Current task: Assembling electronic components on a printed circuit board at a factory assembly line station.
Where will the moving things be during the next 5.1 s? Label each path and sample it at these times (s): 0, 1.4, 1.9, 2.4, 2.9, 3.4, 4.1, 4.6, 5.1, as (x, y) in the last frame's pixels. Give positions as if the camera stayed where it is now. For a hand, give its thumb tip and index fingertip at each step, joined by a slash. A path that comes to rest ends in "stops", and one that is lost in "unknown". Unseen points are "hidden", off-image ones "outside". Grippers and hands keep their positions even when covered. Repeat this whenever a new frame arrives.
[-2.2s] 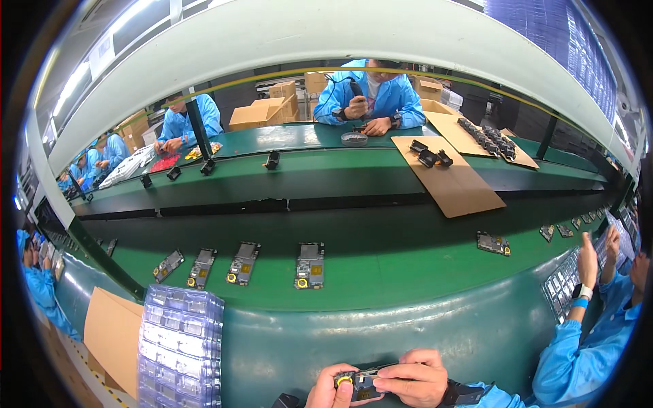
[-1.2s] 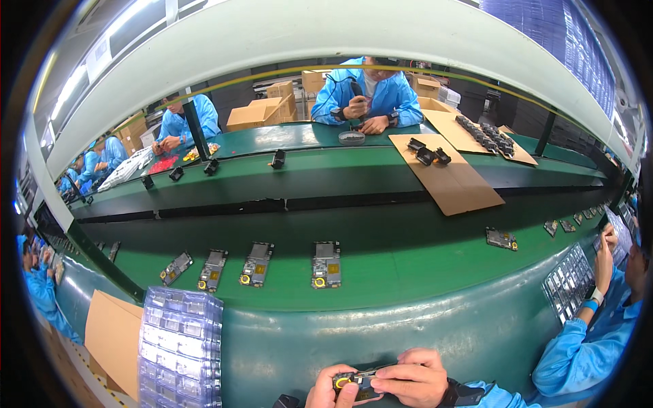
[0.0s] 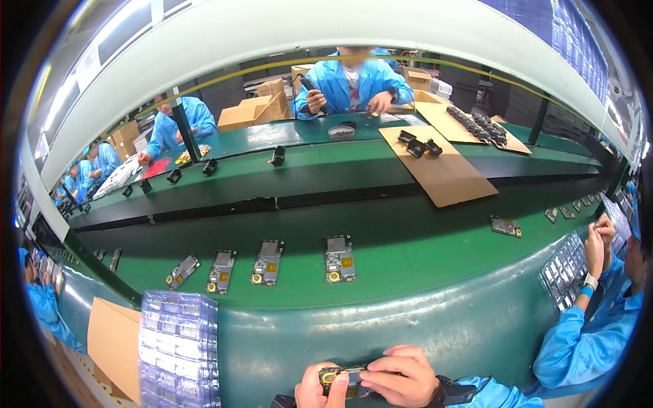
circuit board with yellow ring: (345, 381) (361, 379) (363, 378) (370, 376) (372, 377) (372, 373) (373, 374) (379, 374) (380, 374)
left hand: (345, 376)/(340, 368) (357, 373)/(350, 366) (359, 371)/(350, 365) (363, 371)/(353, 362) (361, 370)/(355, 363) (356, 378)/(348, 374) (358, 374)/(348, 369) (361, 376)/(354, 370) (369, 376)/(358, 366)
right hand: (368, 385)/(368, 377) (377, 372)/(383, 366) (377, 370)/(384, 364) (379, 366)/(386, 361) (382, 372)/(380, 361) (389, 371)/(395, 363) (385, 375)/(391, 366) (388, 374)/(393, 365) (377, 383)/(377, 369)

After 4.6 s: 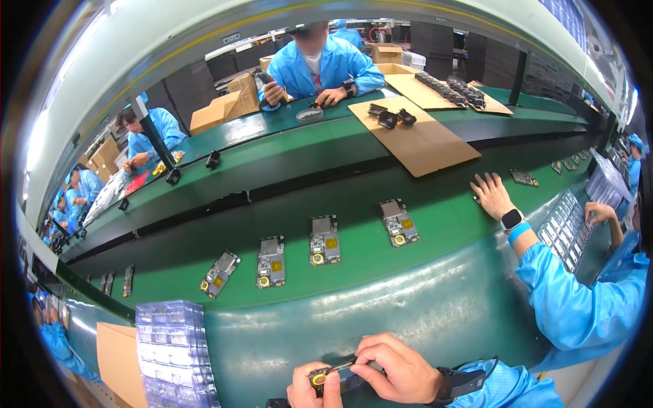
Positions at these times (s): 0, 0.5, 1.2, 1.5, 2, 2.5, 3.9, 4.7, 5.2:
circuit board with yellow ring: (337, 377) (340, 375) (409, 248) (490, 190) stops
clear plastic compartment tray: (173, 355) (173, 355) (173, 355) (173, 355) (182, 371) (163, 374) hidden hidden hidden
left hand: (335, 374)/(328, 367) (344, 372)/(332, 362) (333, 351)/(303, 322) outside outside outside unknown
right hand: (361, 372)/(365, 363) (353, 380)/(354, 365) (409, 267)/(408, 269) (420, 256)/(423, 239) (385, 283)/(379, 274) outside/(182, 396) unknown

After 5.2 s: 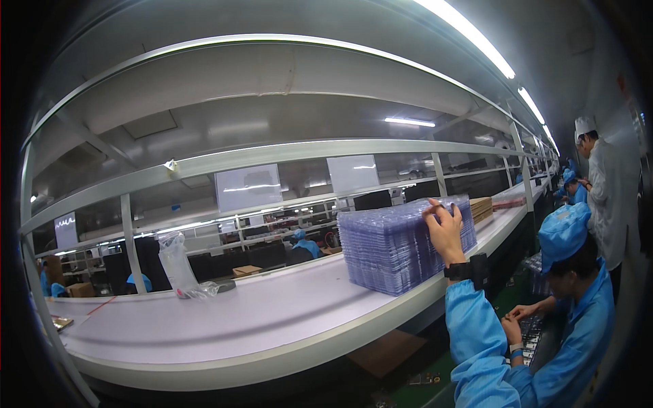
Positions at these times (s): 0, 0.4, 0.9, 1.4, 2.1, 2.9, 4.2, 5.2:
clear plastic compartment tray: (403, 210) (390, 212) stops
right hand: (426, 216)/(427, 213) (423, 325)/(417, 320) outside outside outside outside outside outside

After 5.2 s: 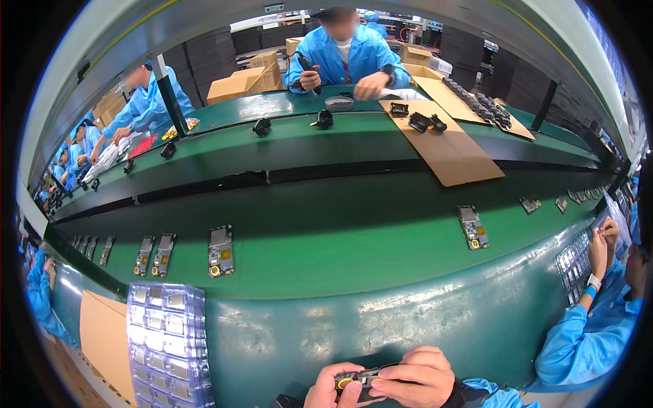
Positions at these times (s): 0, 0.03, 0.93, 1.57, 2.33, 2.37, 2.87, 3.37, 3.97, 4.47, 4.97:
circuit board with yellow ring: (360, 385) (359, 386) (364, 384) (371, 382) (381, 361) (381, 339) (427, 243) stops
circuit board with yellow ring: (220, 251) (220, 251) (220, 251) (220, 251) (220, 251) (220, 251) (220, 251) (220, 251) (289, 245) (377, 405) (359, 401)
small metal shield cover: (369, 381) (368, 382) (381, 378) (389, 377) (391, 380) (387, 357) (414, 244) stops
small metal shield cover: hidden hidden hidden hidden hidden hidden hidden (340, 382) (389, 331) (376, 379) (372, 386)
left hand: (359, 385)/(360, 368) (358, 384)/(358, 368) (356, 383)/(352, 369) (361, 383)/(354, 371) (362, 373)/(345, 343) (360, 378)/(342, 349) outside (343, 396)/(333, 396) (293, 265)/(269, 260) (345, 381)/(347, 364) (348, 390)/(349, 371)
right hand: (382, 390)/(382, 384) (381, 390)/(381, 385) (387, 377)/(396, 368) (386, 376)/(392, 365) (380, 348)/(380, 347) (389, 328)/(387, 328) (384, 300)/(382, 298) outside/(363, 406) (409, 343)/(406, 336) (396, 390)/(394, 390) (385, 398)/(386, 396)

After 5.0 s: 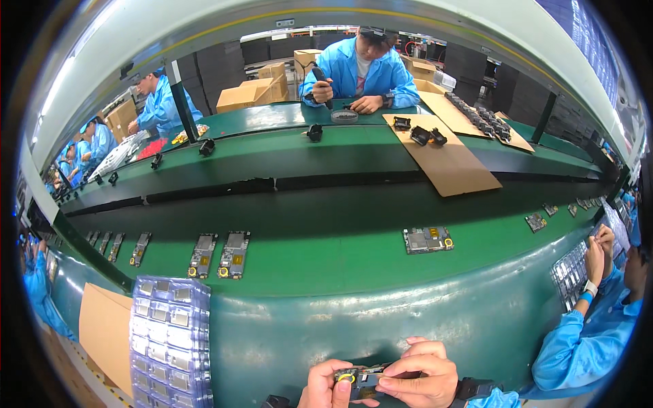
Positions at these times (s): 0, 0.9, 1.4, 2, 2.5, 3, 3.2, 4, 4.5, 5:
circuit board with yellow ring: (359, 382) (359, 385) (360, 386) (369, 381) (371, 382) (507, 224) stops
circuit board with yellow ring: (202, 255) (202, 255) (202, 255) (202, 255) (202, 255) (202, 255) (202, 255) (202, 255) (272, 258) outside
small metal shield cover: (371, 379) (372, 383) (376, 384) (391, 376) (464, 294) (503, 222) stops
small metal shield cover: hidden hidden hidden hidden hidden hidden hidden (349, 374) (394, 342) (370, 382)
left hand: (348, 382)/(349, 363) (356, 383)/(350, 366) (356, 383)/(348, 367) (362, 383)/(352, 368) (368, 383)/(365, 369) outside outside/(191, 404) (353, 375)/(348, 361) (280, 270)/(253, 263) (340, 378)/(344, 363)
right hand: (383, 391)/(385, 386) (384, 391)/(384, 387) (386, 390)/(384, 387) (386, 381)/(388, 372) (379, 390)/(385, 383) (417, 279)/(411, 274) (409, 288)/(404, 281) (366, 394)/(364, 384) (399, 349)/(399, 346) (386, 390)/(384, 387)

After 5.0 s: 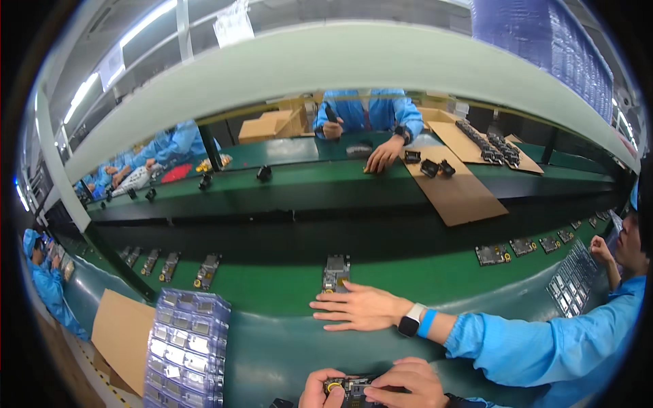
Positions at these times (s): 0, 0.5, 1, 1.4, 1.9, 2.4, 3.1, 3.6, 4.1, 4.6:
circuit board with yellow ring: (351, 392) (343, 391) (344, 392) (345, 391) (352, 385) (360, 385) (368, 391) (426, 292) (450, 268) (450, 268)
small metal shield cover: (363, 391) (355, 389) (355, 390) (355, 390) (362, 382) (368, 384) (403, 327) (417, 298) (442, 269) (442, 269)
left hand: (339, 387)/(344, 375) (344, 392)/(348, 380) (352, 393)/(349, 382) (350, 392)/(345, 382) (356, 395)/(348, 383) (358, 390)/(350, 379) (365, 396)/(362, 386) (343, 368)/(328, 343) outside outside
right hand: (378, 399)/(374, 395) (372, 402)/(370, 396) (373, 403)/(369, 396) (370, 402)/(367, 394) (376, 390)/(383, 382) (379, 388)/(387, 381) (377, 403)/(388, 397) (432, 294)/(427, 302) (419, 312)/(418, 310) (419, 316)/(416, 314)

